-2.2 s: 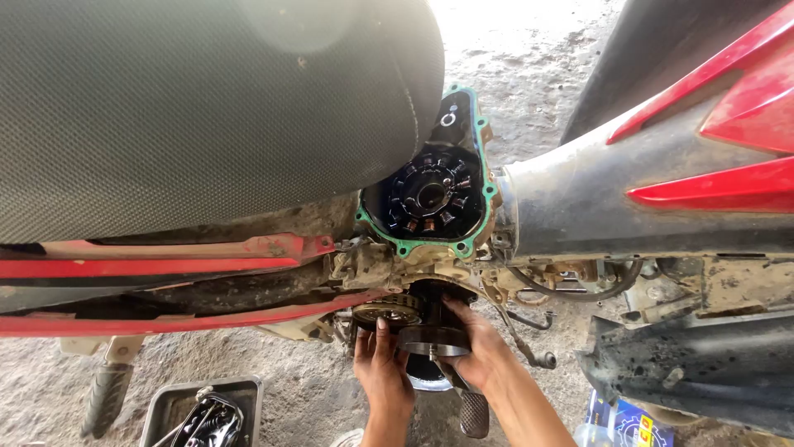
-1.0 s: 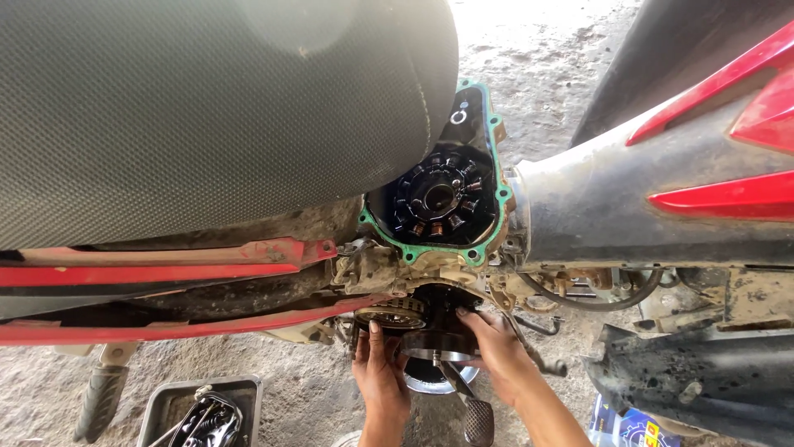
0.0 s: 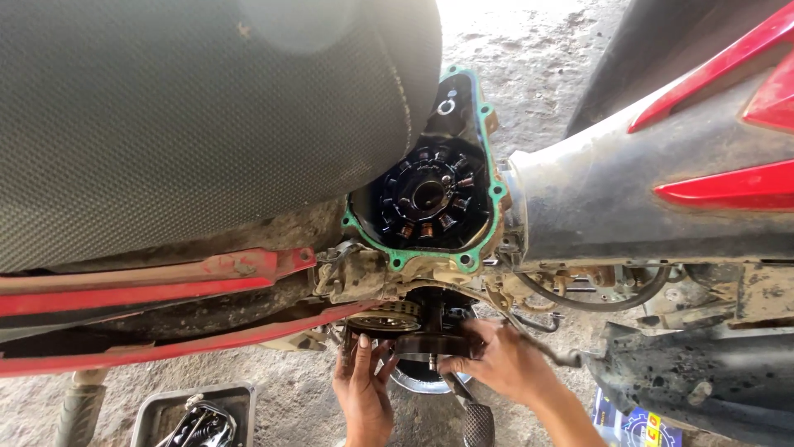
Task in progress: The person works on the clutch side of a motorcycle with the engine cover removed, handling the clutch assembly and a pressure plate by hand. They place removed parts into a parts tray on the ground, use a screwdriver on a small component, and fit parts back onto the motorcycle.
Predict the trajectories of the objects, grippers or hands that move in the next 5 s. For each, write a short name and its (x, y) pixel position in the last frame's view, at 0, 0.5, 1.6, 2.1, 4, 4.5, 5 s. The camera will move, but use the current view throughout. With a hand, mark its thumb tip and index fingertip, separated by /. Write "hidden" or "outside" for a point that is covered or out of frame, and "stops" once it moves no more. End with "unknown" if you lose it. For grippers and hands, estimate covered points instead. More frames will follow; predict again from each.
left hand: (363, 340)/(362, 330) (366, 345)/(363, 334) (364, 345)/(363, 335) (384, 356)/(364, 347) unknown
right hand: (447, 369)/(472, 331) (448, 362)/(447, 353) (454, 358)/(454, 339) (452, 352)/(448, 312) (471, 341)/(457, 307) stops

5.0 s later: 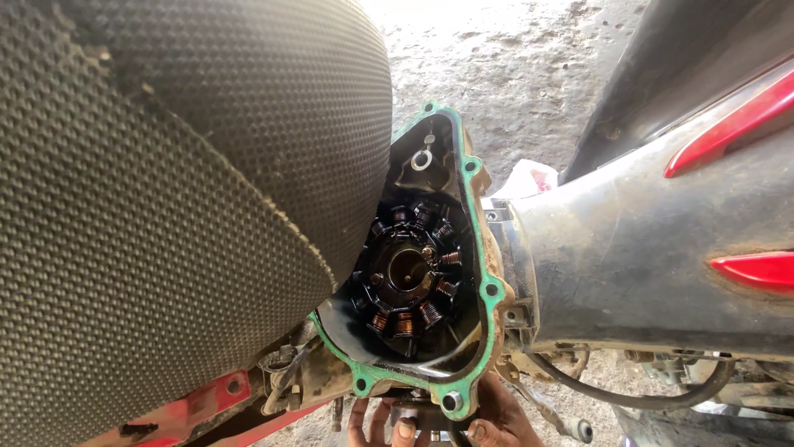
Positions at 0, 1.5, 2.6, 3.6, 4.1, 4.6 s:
steel clutch drum: (428, 416) (409, 415) (373, 421) outside stops
brass-colored round clutch assembly: hidden (348, 396) (335, 412) (346, 428) stops
left hand: (406, 411)/(365, 398) (396, 414)/(332, 406) (328, 408)/(336, 398) unknown
right hand: (475, 416)/(462, 361) outside/(438, 419) (356, 418)/(385, 386) (495, 347)/(459, 362) unknown

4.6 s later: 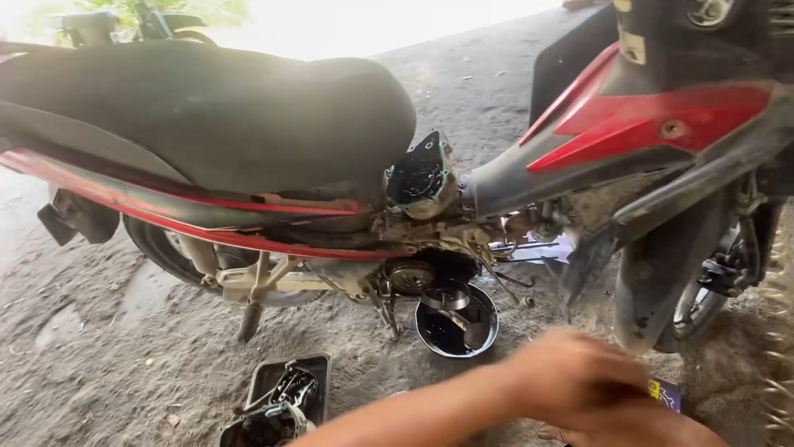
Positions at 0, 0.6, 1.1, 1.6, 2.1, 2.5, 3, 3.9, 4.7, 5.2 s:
left hand: (647, 423)/(646, 398) outside unknown

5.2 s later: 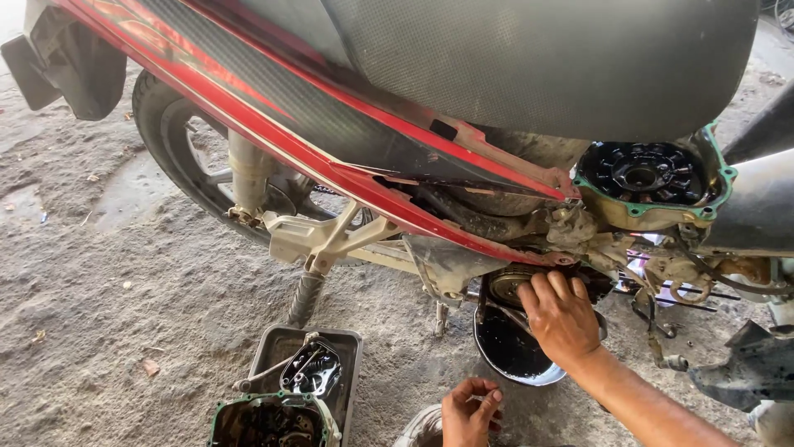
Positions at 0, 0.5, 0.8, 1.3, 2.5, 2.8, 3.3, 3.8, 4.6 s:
left hand: (498, 391)/(494, 389) (495, 397)/(491, 394) (493, 398)/(490, 395) (491, 399)/(488, 397) (289, 415)/(289, 403) (261, 430)/(259, 421) (282, 432)/(281, 420) (250, 442)/(247, 430) (292, 430)/(294, 432)
right hand: (530, 304)/(526, 291) (528, 307)/(524, 296) (529, 307)/(528, 298) (530, 311)/(523, 290) (464, 394)/(461, 373) (442, 431)/(438, 410) (458, 445)/(458, 431) outside/(464, 439) (460, 446)/(463, 438)

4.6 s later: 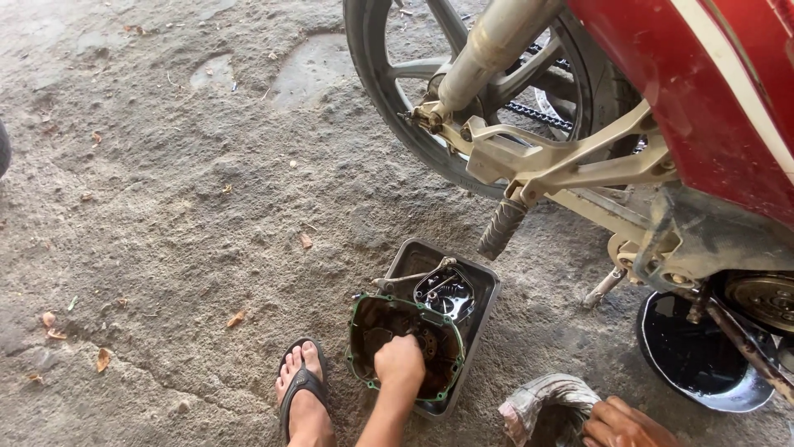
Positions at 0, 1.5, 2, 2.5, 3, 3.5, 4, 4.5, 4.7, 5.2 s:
right hand: (584, 438)/(587, 432) outside unknown

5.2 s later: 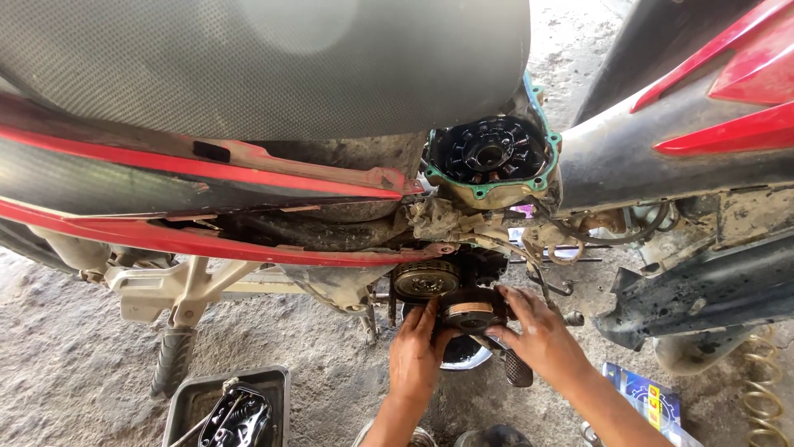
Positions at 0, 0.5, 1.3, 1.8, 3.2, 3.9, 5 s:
left hand: (453, 330)/(434, 295) (453, 332)/(441, 288) (452, 319)/(440, 286) (450, 323)/(438, 288) (454, 318)/(449, 289) (457, 319)/(442, 290) (456, 315)/(441, 290)
right hand: (488, 333)/(497, 285) (489, 332)/(503, 286) (483, 332)/(482, 274) (489, 327)/(497, 286) stops

